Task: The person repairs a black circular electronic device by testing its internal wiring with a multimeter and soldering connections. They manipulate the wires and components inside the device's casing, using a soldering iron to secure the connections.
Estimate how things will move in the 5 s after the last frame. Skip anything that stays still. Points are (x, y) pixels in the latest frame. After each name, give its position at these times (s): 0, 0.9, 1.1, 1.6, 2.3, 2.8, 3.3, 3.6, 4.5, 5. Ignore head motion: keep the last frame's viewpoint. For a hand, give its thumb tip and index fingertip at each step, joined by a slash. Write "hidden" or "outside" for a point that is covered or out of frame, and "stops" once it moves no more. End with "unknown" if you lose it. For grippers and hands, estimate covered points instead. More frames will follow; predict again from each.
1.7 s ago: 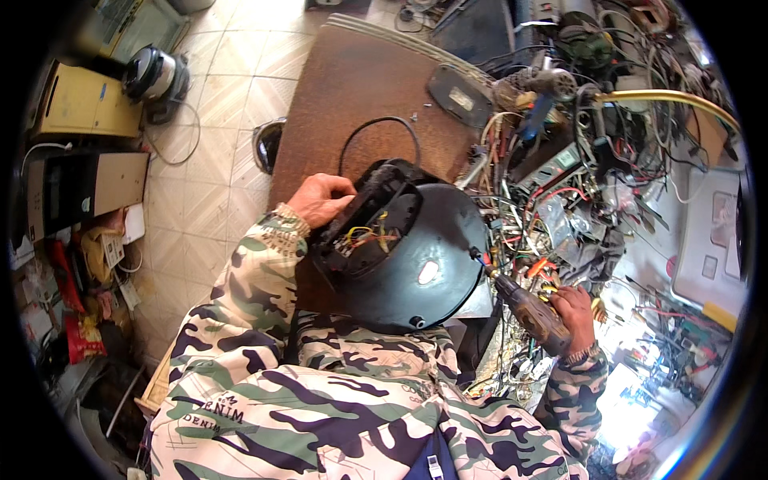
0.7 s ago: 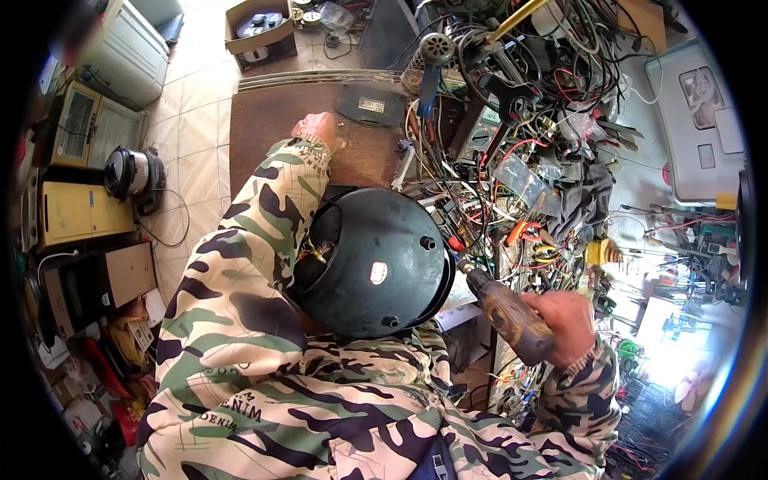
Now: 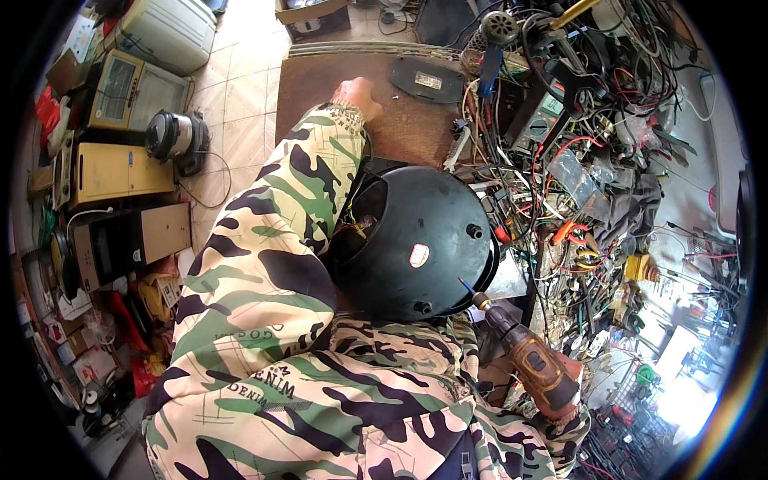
cordless drill with blue bit: (533, 360) (505, 356) (502, 357) (492, 375) (454, 328) (425, 315) (386, 327) (376, 325) (373, 329) (440, 352)
small metal screw: hidden (362, 289) (369, 286) (379, 289) (358, 252) (359, 250) hidden hidden hidden hidden
left hand: (375, 108)/(367, 96) (345, 283)/(356, 282) (351, 273)/(363, 273) (364, 279)/(372, 279) (358, 268)/(372, 249) (362, 266)/(375, 250) (307, 239)/(312, 231) (320, 230)/(333, 232) (324, 235)/(333, 233) (349, 141)/(342, 138)
right hand: (522, 373)/(526, 360) (493, 350)/(504, 347) (490, 354)/(501, 346) (493, 366)/(498, 351) (459, 349)/(454, 327) (435, 340)/(428, 309) (416, 335)/(402, 294) (407, 327)/(409, 310) (404, 317)/(408, 313) (452, 375)/(453, 330)

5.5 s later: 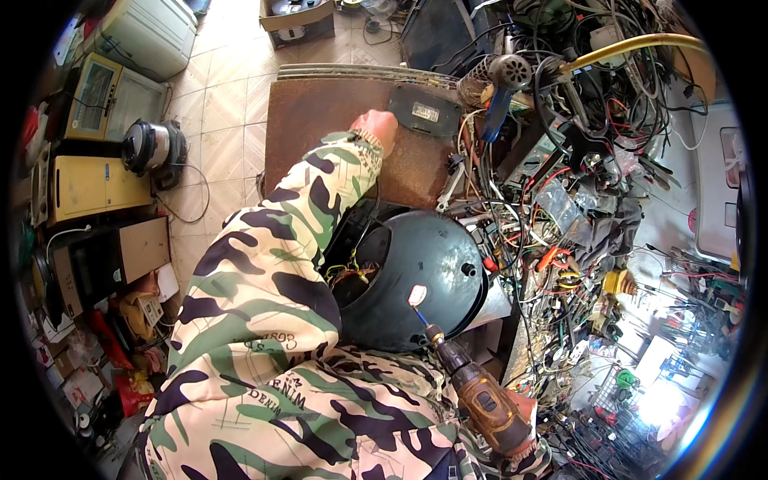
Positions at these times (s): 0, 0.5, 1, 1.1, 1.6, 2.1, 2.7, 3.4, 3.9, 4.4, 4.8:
cordless drill with blue bit: (482, 400) (473, 398) (473, 404) (477, 405) (491, 353) (482, 316) (459, 304) (431, 292) (439, 273) (443, 264) (458, 313)
small metal screw: (378, 190) (366, 256) (354, 327) (367, 323) (391, 256) (384, 242) hidden hidden hidden hidden hidden
left hand: (389, 138)/(386, 131) (300, 287)/(304, 287) (339, 316)/(350, 317) (352, 311)/(363, 313) (385, 259)/(404, 251) (392, 261)/(405, 244) (391, 287)/(407, 289) (399, 138)/(395, 132) (370, 167)/(366, 167) (382, 171)/(384, 177) (382, 169)/(381, 172)
right hand: (469, 415)/(476, 397) (460, 411)/(465, 388) (463, 418)/(464, 395) (472, 409)/(469, 388) (474, 367)/(477, 347) (477, 347)/(476, 319) (467, 330)/(466, 287) (450, 311)/(465, 290) (460, 284)/(464, 252) (463, 279)/(475, 252) (492, 297)/(481, 270)

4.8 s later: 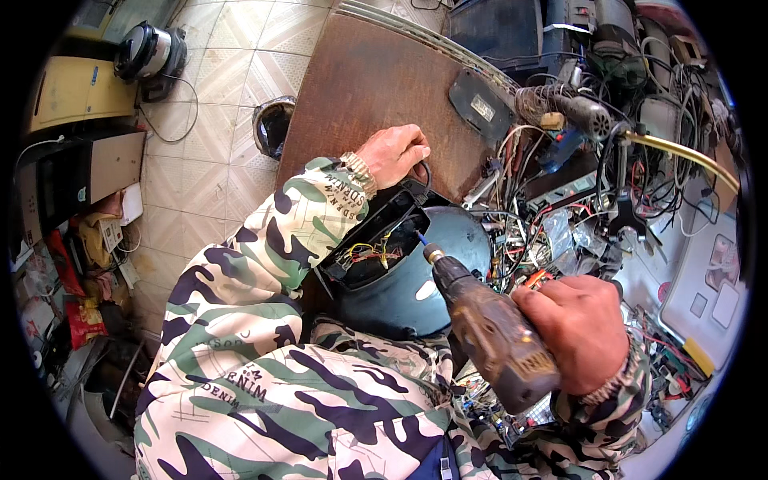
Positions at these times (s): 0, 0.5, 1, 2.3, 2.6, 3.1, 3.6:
cordless drill with blue bit: (496, 337) (492, 393) (471, 398) (467, 393) (459, 396) (454, 384) (446, 383)
small metal screw: hidden hidden (399, 373) (416, 354) (411, 338) (408, 329) hidden
left hand: (424, 149)/(420, 152) (355, 197)/(358, 194) (378, 357)/(384, 352) (399, 328)/(411, 334) (401, 323)/(414, 318) (404, 322)/(417, 317) (386, 320)/(374, 309)
right hand: (529, 330)/(527, 304) (483, 407)/(486, 387) (468, 408)/(469, 397) (459, 402)/(462, 388) (458, 408)/(462, 391) (456, 405)/(464, 378) (457, 399)/(462, 374)

